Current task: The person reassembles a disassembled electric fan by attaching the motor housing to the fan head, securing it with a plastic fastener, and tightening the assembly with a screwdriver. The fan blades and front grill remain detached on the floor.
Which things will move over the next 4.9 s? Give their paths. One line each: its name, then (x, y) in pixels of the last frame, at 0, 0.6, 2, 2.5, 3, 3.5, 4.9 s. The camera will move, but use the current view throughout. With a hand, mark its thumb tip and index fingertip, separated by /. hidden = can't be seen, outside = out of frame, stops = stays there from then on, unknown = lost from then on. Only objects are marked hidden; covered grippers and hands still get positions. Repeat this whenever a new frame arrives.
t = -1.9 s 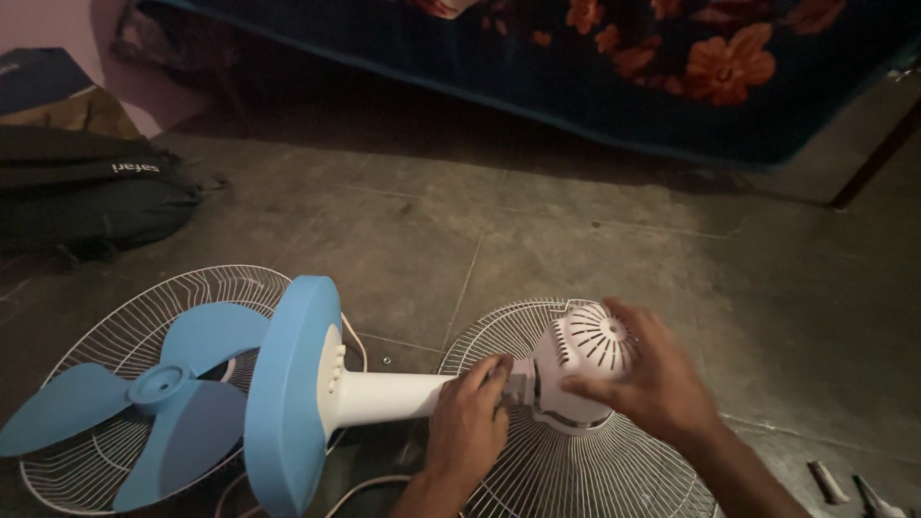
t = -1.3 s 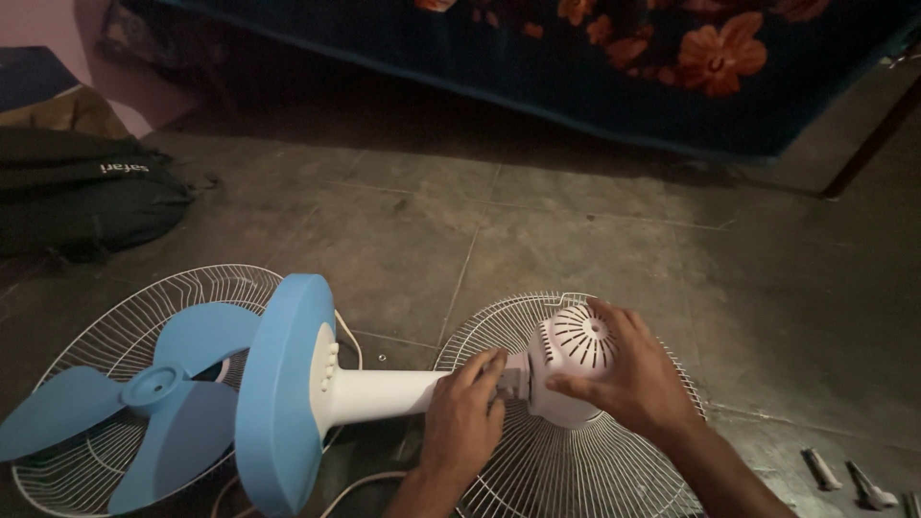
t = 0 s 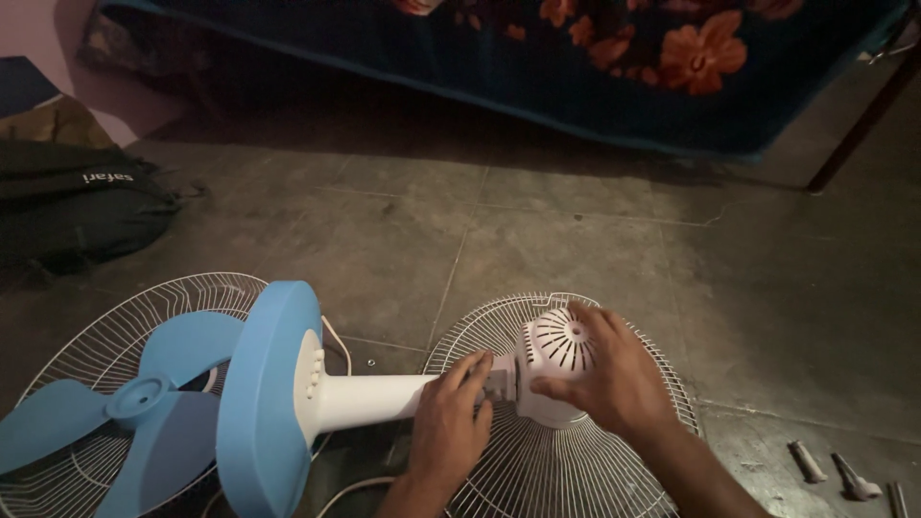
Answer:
white vented motor housing: (555, 366) (554, 366) (712, 358) (780, 403) (749, 361) (650, 329) (545, 359)
left hand: (489, 408)/(486, 355) (493, 406)/(473, 349) (715, 426)/(619, 337) (842, 505)/(688, 361) (735, 390)/(656, 344) (636, 384)/(588, 315) (511, 390)/(496, 323)
right hand: (532, 395)/(574, 303) (536, 409)/(576, 303) (783, 365)/(697, 352) (874, 378)/(793, 386) (827, 376)/(736, 352) (679, 355)/(668, 304) (542, 403)/(582, 322)

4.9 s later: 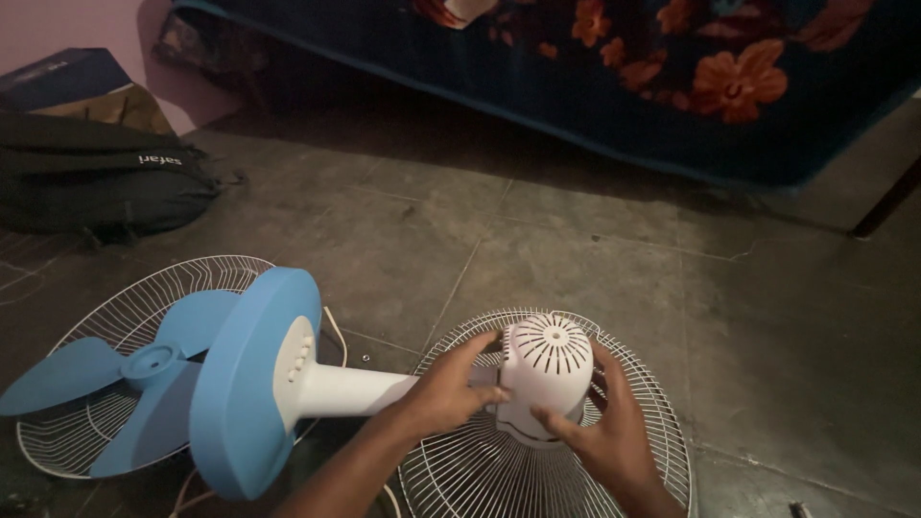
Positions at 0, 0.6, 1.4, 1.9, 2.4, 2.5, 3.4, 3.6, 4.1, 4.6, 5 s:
white vented motor housing: (545, 373) (549, 377) (548, 381) (551, 374) (564, 379) (557, 375) (557, 375) (557, 375) (543, 368) (522, 362) (521, 365)
fan body with blue base and rear grille: (386, 393) (386, 393) (369, 392) (389, 388) (424, 389) (424, 389) (424, 389) (419, 382) (418, 336) (413, 313) (436, 291)
left hand: (507, 399)/(501, 331) (512, 404)/(508, 339) (509, 424)/(524, 384) (515, 420)/(514, 350) (571, 413)/(488, 326) (504, 406)/(407, 366) (507, 444)/(384, 413) (409, 350)/(317, 400) (430, 322)/(348, 340) (429, 300)/(370, 314) (454, 290)/(414, 274)
right hand: (537, 416)/(587, 340) (539, 421)/(586, 339) (543, 420)/(567, 330) (540, 414)/(574, 327) (603, 417)/(590, 334) (595, 434)/(605, 342) (581, 453)/(612, 356) (581, 454)/(611, 357) (575, 450)/(616, 358) (538, 442)/(629, 389) (537, 437)/(628, 396)

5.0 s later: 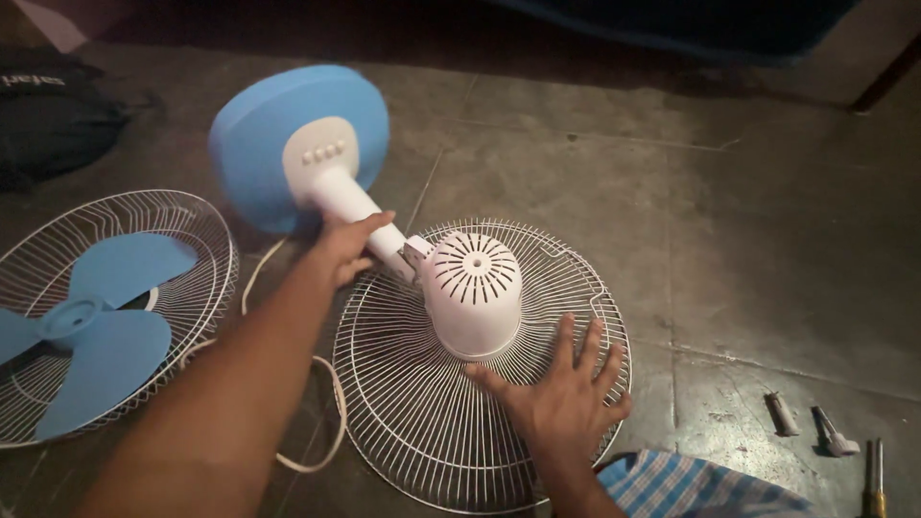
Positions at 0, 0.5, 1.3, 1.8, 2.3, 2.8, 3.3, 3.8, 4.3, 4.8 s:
white vented motor housing: (473, 292) (471, 289) (524, 300) stops
fan body with blue base and rear grille: (367, 222) (367, 223) (437, 228) stops
white plastic oscillation knob: (781, 413) (781, 413) (781, 413) (781, 413) (767, 406) (757, 394) (747, 387) (699, 356) (559, 312) (534, 309)
left hand: (389, 218)/(349, 204) (384, 236)/(354, 219) (752, 397)/(721, 366) (789, 412)/(758, 374) (809, 427)/(778, 407) (807, 416)/(777, 398) (802, 409)/(781, 399) (760, 382)/(751, 382) (602, 336)/(607, 333) (545, 362)/(509, 325)
right hand: (469, 369)/(572, 318) (517, 392)/(578, 333) (859, 457)/(870, 444) (842, 451)/(852, 429) (823, 443)/(822, 424) (825, 431)/(820, 415) (826, 425)/(812, 405) (776, 399)/(766, 370) (624, 334)/(617, 315) (596, 322)/(592, 303)

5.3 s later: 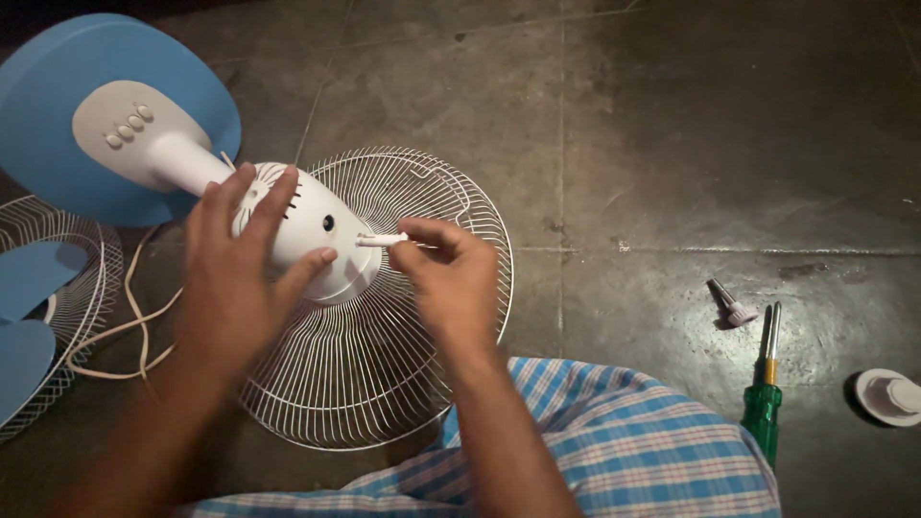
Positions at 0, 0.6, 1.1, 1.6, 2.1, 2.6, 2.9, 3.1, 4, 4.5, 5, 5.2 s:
white vented motor housing: (307, 233) (314, 232) (314, 230) (312, 231) (311, 231) (306, 231) (301, 231) (299, 230) (301, 235) (303, 235) (296, 243) (282, 243)
white plastic oscillation knob: (381, 240) (355, 233) (357, 231) (352, 226) (351, 225) (344, 228) (347, 228) (340, 225) (334, 234) (337, 235) (336, 239) (330, 238)
left hand: (326, 259)/(290, 176) (327, 267)/(300, 181) (331, 266)/(299, 180) (329, 264)/(297, 179) (327, 264)/(297, 180) (325, 263)/(295, 180) (322, 264)/(292, 178) (321, 262)/(290, 178) (318, 266)/(273, 172) (320, 255)/(284, 171) (314, 261)/(276, 166) (295, 238)/(247, 165)
right hand: (399, 247)/(400, 224) (366, 247)/(373, 220) (363, 243)/(369, 217) (363, 238)/(363, 208) (366, 236)/(364, 206) (357, 224)/(361, 224) (367, 216)/(364, 234) (349, 220)/(351, 224) (335, 241)/(345, 227) (340, 249)/(351, 225) (336, 256)/(351, 227) (308, 282)/(352, 230)

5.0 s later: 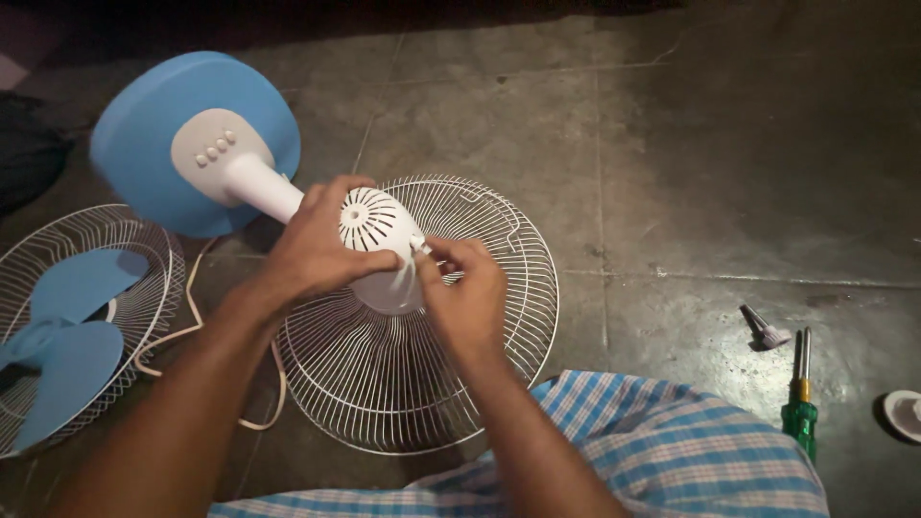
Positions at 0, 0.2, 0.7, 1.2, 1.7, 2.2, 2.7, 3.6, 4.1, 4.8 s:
white vented motor housing: (380, 248) (367, 247) (374, 257) (374, 257) (381, 249) (390, 247) (383, 268) (410, 257) stops
fan body with blue base and rear grille: (273, 193) (273, 193) (273, 193) (273, 193) (283, 221) (271, 282) (270, 328) (255, 333) stops
white plastic oscillation knob: (419, 245) (412, 244) (418, 252) (418, 252) (425, 236) (422, 212) hidden hidden hidden hidden
left hand: (395, 264)/(363, 181) (381, 243)/(336, 180) (313, 312)/(293, 276) (281, 270)/(257, 198) (295, 260)/(300, 218) (302, 313)/(288, 266) (289, 358)/(272, 301) (264, 362)/(265, 306) (266, 352)/(261, 288) (265, 359)/(265, 290)
right hand: (418, 258)/(428, 235) (393, 281)/(426, 238) (352, 391)/(462, 284) (355, 391)/(455, 284) (384, 384)/(455, 265) (464, 369)/(469, 245) (490, 367)/(480, 268) (383, 301)/(451, 220) stops

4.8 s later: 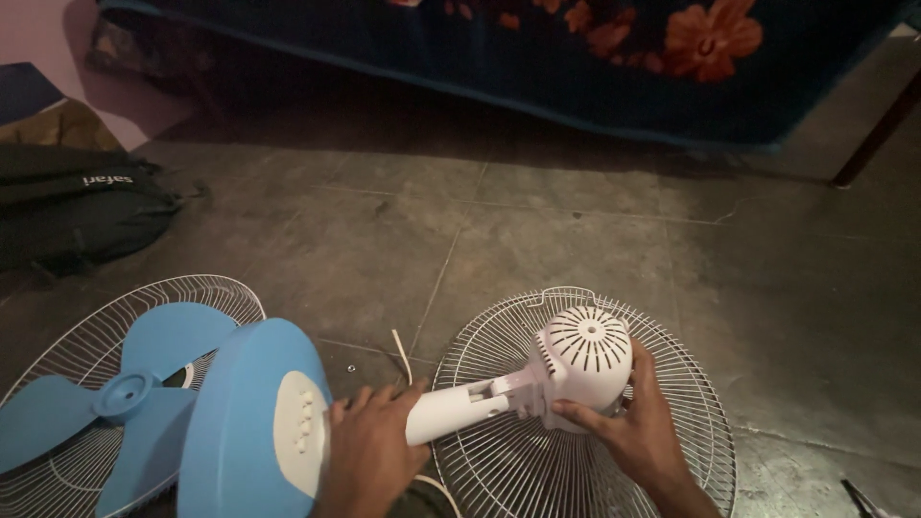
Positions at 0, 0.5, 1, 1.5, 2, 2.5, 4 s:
white vented motor housing: (587, 366) (573, 371) (568, 373) (571, 371) stops
white plastic oscillation knob: hidden hidden (611, 336) (614, 332) hidden hidden (591, 329)
left hand: (417, 454)/(421, 377) (424, 449)/(428, 375) (424, 446)/(433, 370) (432, 442)/(426, 359) (447, 454)/(422, 360) outside/(582, 444) (884, 453)/(899, 488)
right hand: (556, 401)/(619, 333) (537, 405)/(610, 333) (534, 413)/(609, 333) (554, 419)/(609, 337) (615, 451)/(647, 374) (766, 460)/(812, 432) (866, 469)/(889, 506)

